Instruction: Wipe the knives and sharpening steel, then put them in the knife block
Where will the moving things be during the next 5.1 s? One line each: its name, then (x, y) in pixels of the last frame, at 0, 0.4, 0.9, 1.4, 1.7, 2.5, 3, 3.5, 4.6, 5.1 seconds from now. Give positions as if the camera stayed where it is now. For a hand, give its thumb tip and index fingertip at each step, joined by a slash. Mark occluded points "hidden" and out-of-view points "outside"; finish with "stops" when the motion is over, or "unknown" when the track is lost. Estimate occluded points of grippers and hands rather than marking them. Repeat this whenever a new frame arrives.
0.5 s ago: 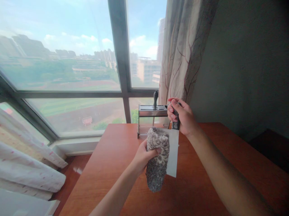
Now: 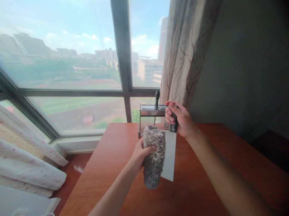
black-handled cleaver: (170, 146) (169, 147) (169, 143) (168, 142) (166, 143) (165, 144) (162, 99) (150, 85) (146, 118) (146, 117)
fluffy gray cloth: (154, 157) (153, 157) (152, 163) (145, 150) (150, 156) (155, 152) (152, 154) (148, 154) stops
left hand: (156, 147)/(155, 139) (154, 144)/(153, 139) (157, 150)/(159, 145) (142, 138)/(144, 136) (153, 147)/(152, 138) (158, 145)/(155, 136) (155, 147)/(152, 138) (150, 144)/(148, 138) (148, 142)/(148, 140) (145, 140)/(146, 139)
right hand: (171, 104)/(168, 106) (170, 105)/(167, 107) (180, 103)/(178, 100) (163, 108)/(170, 102) (151, 113)/(156, 107) (153, 118)/(153, 112) (162, 66)/(162, 60) (142, 57)/(142, 50) (140, 101)/(140, 98) (146, 98)/(144, 92)

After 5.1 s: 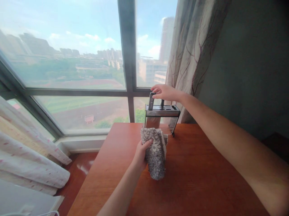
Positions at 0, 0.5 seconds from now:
left hand: (152, 140)/(153, 139) (141, 135)/(154, 136)
right hand: (154, 98)/(151, 92) (168, 128)/(164, 125)

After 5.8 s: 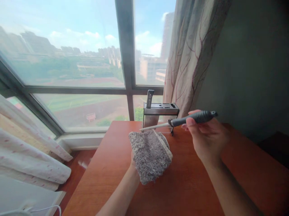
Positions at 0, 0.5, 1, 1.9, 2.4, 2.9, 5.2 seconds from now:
fluffy gray cloth: hidden (141, 150) (140, 148) (139, 145) (135, 144) (132, 144) (141, 148)
black-handled sharpening steel: (176, 122) (155, 160) (153, 164) (149, 164) (154, 173) (161, 177) (177, 171)
right hand: (187, 121)/(188, 118) (166, 176)/(164, 176) (160, 174)/(156, 181) (159, 186)/(154, 181) (168, 196)/(162, 189) (180, 190)/(169, 197) (192, 175)/(190, 188)

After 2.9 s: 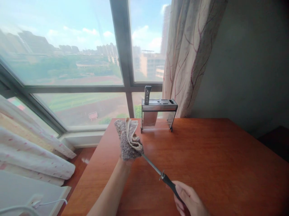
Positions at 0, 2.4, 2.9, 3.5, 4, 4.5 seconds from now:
fluffy gray cloth: (130, 140) (138, 144) (137, 142) (142, 139) (143, 142) (145, 141)
black-handled sharpening steel: (158, 172) (174, 166) (173, 161) (175, 160) (158, 164) (158, 158)
left hand: (128, 133)/(132, 136) (135, 136)/(140, 141) (134, 133)/(137, 142) (131, 135)/(139, 131) (132, 138)/(143, 134) (131, 136)/(142, 130)
right hand: (176, 183)/(167, 190) (189, 169)/(187, 181) (190, 174)/(184, 164) (195, 166)/(193, 181) (178, 176)/(168, 183) (172, 174)/(166, 175)

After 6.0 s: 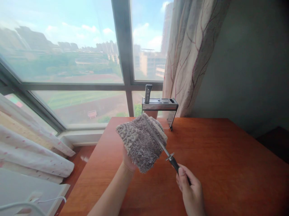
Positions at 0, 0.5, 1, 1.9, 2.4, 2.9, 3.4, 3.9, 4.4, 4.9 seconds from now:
fluffy gray cloth: (142, 142) (146, 144) (146, 142) (144, 144) (139, 142) (135, 139) (139, 138) (143, 136) stops
black-handled sharpening steel: (161, 151) (167, 148) (144, 154) (150, 160) (149, 161) (152, 163) (169, 170) (167, 162) (170, 161) (171, 164)
left hand: (130, 136)/(141, 131) (133, 136)/(143, 130) (134, 138)/(146, 136) (137, 134)/(150, 143) (133, 133)/(144, 138) (128, 131)/(139, 133) unknown

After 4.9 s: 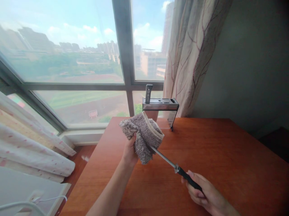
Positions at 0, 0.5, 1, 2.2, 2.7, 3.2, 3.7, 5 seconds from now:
fluffy gray cloth: (144, 137) (146, 139) hidden (146, 137) (140, 136) (137, 135) (137, 135) (144, 136)
black-handled sharpening steel: (172, 164) (180, 160) (174, 164) (156, 153) (155, 158) (157, 159) (158, 158) (152, 150)
right hand: (189, 171)/(182, 182) (197, 173)/(191, 166) (190, 170)/(186, 177) (167, 176)/(165, 163) (171, 175)/(163, 173) (176, 170)/(165, 178) (179, 171)/(169, 175) (169, 164)/(163, 172)

